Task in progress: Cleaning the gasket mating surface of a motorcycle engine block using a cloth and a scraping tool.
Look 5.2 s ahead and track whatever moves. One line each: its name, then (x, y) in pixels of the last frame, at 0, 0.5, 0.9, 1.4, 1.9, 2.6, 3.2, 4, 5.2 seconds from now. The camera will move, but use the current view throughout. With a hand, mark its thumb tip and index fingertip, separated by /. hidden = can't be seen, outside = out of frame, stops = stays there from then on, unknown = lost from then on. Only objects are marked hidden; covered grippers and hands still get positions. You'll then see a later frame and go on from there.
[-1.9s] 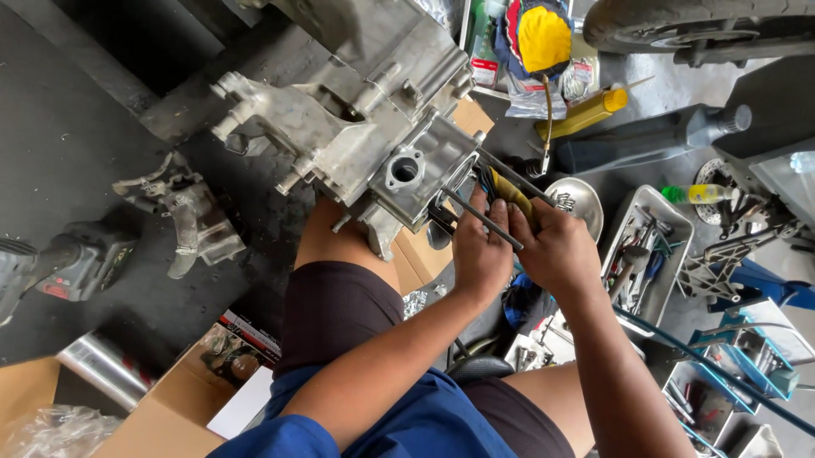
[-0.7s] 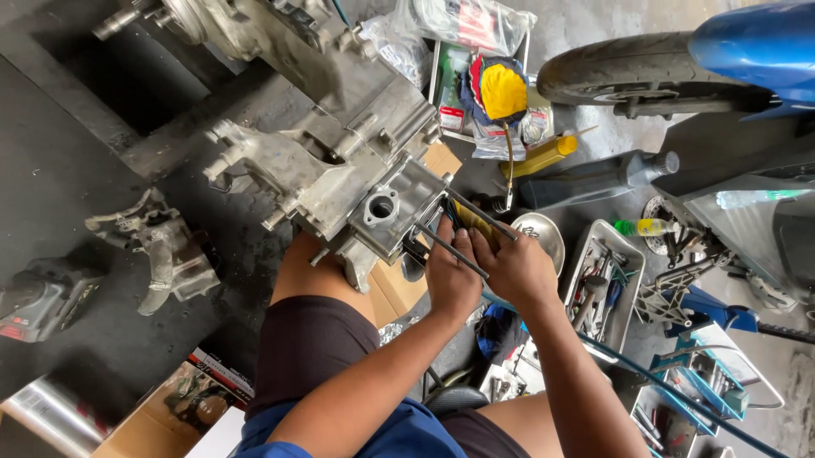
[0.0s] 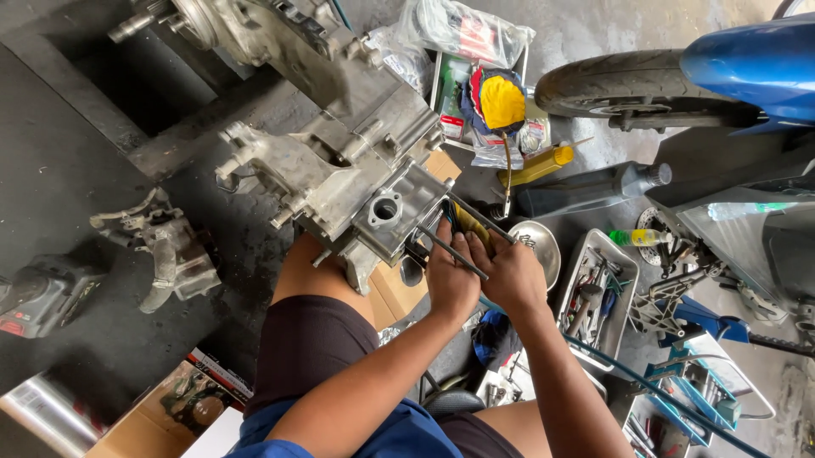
yellow cloth rag: (470, 224) (468, 227) (467, 225) (457, 232) (454, 230) (451, 234) (455, 243) (457, 248) (456, 239)
left hand: (461, 233)/(446, 213) (450, 246)/(445, 218) (453, 245)/(450, 222) (455, 247)/(464, 240) (460, 252)/(467, 238) (459, 262)/(459, 235) (455, 264)/(456, 250) (459, 253)/(456, 248) (464, 268)/(450, 256)
right hand: (466, 239)/(484, 251) (467, 257)/(486, 256) (477, 273)/(484, 238) (487, 270)/(470, 225) (487, 269)/(469, 225) (472, 276)/(462, 234) (472, 274)/(458, 239) (479, 278)/(462, 250) (485, 275)/(464, 251)

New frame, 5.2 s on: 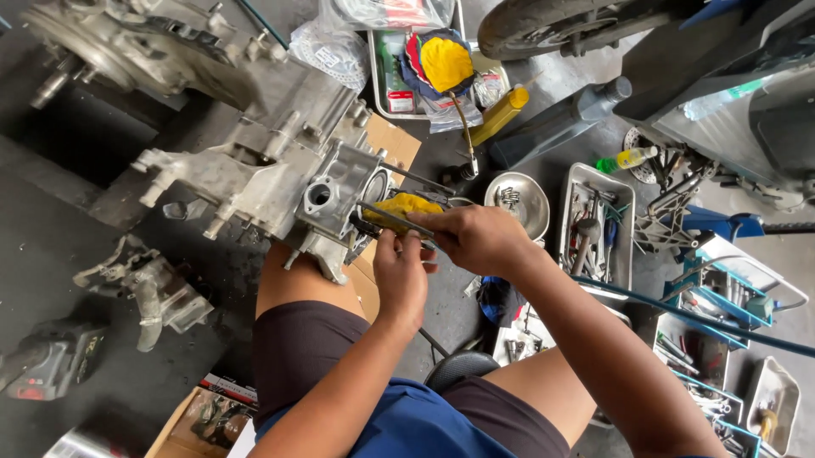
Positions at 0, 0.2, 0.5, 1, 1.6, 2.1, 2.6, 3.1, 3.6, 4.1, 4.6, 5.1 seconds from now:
left hand: (416, 234)/(407, 226) (399, 226)/(414, 234) (401, 220)/(421, 233) (403, 216)/(424, 226) (407, 227)/(423, 235) (409, 231)/(423, 228) (407, 236)/(422, 228) (408, 239)/(422, 230) stops
right hand: (439, 235)/(414, 218) (436, 238)/(414, 224) (438, 233)/(413, 219) (437, 228)/(412, 217) (439, 236)/(415, 225) (440, 231)/(416, 222) (442, 233)/(418, 225) stops

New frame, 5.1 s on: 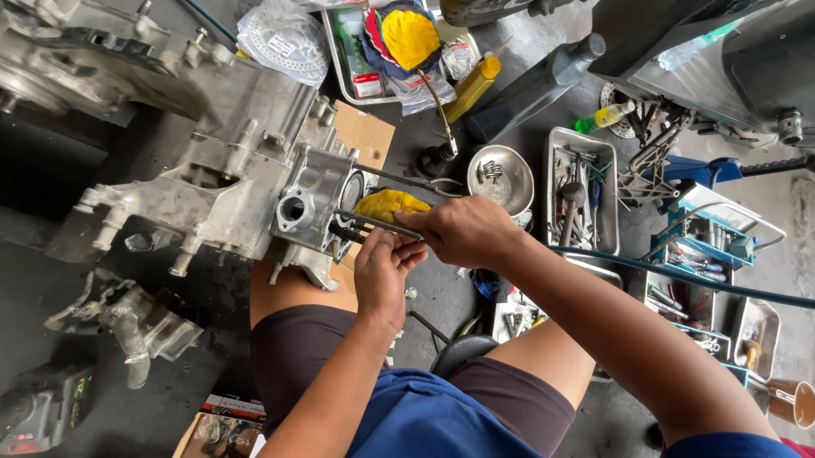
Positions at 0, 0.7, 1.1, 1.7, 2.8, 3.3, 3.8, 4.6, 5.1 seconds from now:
yellow cloth rag: (391, 206) (467, 275) (472, 321) (476, 358) (501, 397) (503, 410) (482, 327) (458, 315) (453, 316)
clear plastic bottle with red cap and red liquid: hidden hidden hidden hidden outside outside outside (584, 315) (558, 285)
left hand: (389, 242)/(401, 224) (451, 280)/(451, 280) (460, 295)/(460, 307) (486, 302)/(486, 301) (519, 360)/(518, 372) (505, 399)/(507, 411) (503, 312)/(494, 316) (481, 298)/(463, 290) (473, 296)/(453, 293)
right hand: (427, 233)/(401, 226) (489, 324)/(482, 289) (480, 350)/(491, 306) (479, 367)/(455, 364) (519, 404)/(502, 389) outside outside (563, 337)/(579, 288) (538, 306)/(526, 258)

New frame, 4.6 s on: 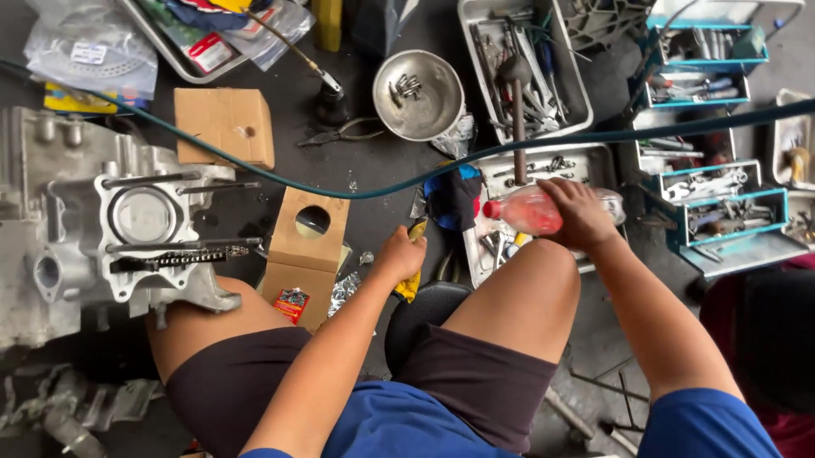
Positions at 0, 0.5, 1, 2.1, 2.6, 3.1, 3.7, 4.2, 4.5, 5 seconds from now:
yellow cloth rag: (410, 265) (404, 268) (403, 269) hidden hidden (391, 252) (374, 253) (330, 233) (295, 203) (249, 205)
clear plastic bottle with red cap and red liquid: (550, 210) (504, 189) (502, 192) (649, 278) (597, 342) hidden hidden hidden hidden hidden
right hand: (539, 241)/(537, 181) (497, 220)/(462, 172) (496, 218)/(455, 173) (618, 270)/(682, 274) (586, 331)/(621, 370) unknown

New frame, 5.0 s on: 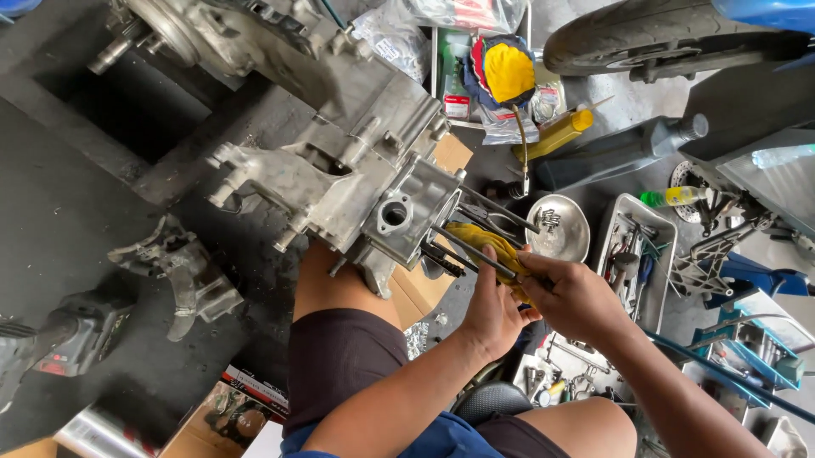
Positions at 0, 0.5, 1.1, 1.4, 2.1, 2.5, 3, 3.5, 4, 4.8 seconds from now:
yellow cloth rag: (486, 252) (483, 248) (481, 251) (482, 251) (478, 250) (473, 251) stops
left hand: (482, 246)/(525, 243) (482, 241)/(520, 241) (486, 247)/(518, 248) (487, 244)/(520, 255) (482, 251)/(506, 264) (483, 249)/(505, 258) (476, 260)/(505, 247) (476, 264)/(507, 249) (474, 260)/(505, 248) (470, 263)/(499, 250)
right hand: (523, 287)/(515, 260) (518, 281)/(510, 254) (515, 289)/(506, 268) (519, 288)/(507, 269) (517, 288)/(507, 270) (514, 290)/(502, 273) (514, 294)/(498, 279) (513, 296)/(515, 301) (514, 296)/(503, 284) (512, 292)/(498, 272)

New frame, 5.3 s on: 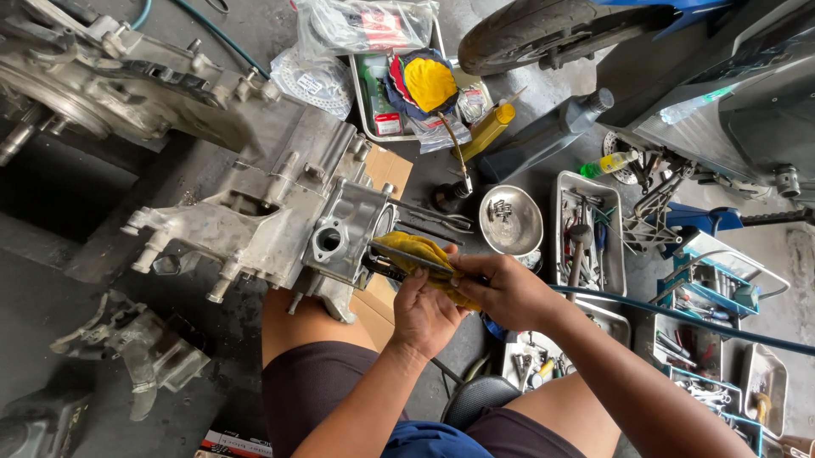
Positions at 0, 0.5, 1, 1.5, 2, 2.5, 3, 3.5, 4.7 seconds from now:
yellow cloth rag: (420, 260) (397, 249) (404, 257) (408, 250) (405, 258) (406, 264) (403, 259) stops
left hand: (421, 271)/(448, 247) (410, 275)/(441, 251) (411, 274)/(436, 257) (412, 273)/(436, 256) (411, 271)/(444, 258) (409, 275)/(445, 258) (412, 273)/(429, 268) (416, 266)/(429, 263) (410, 268)/(423, 268)

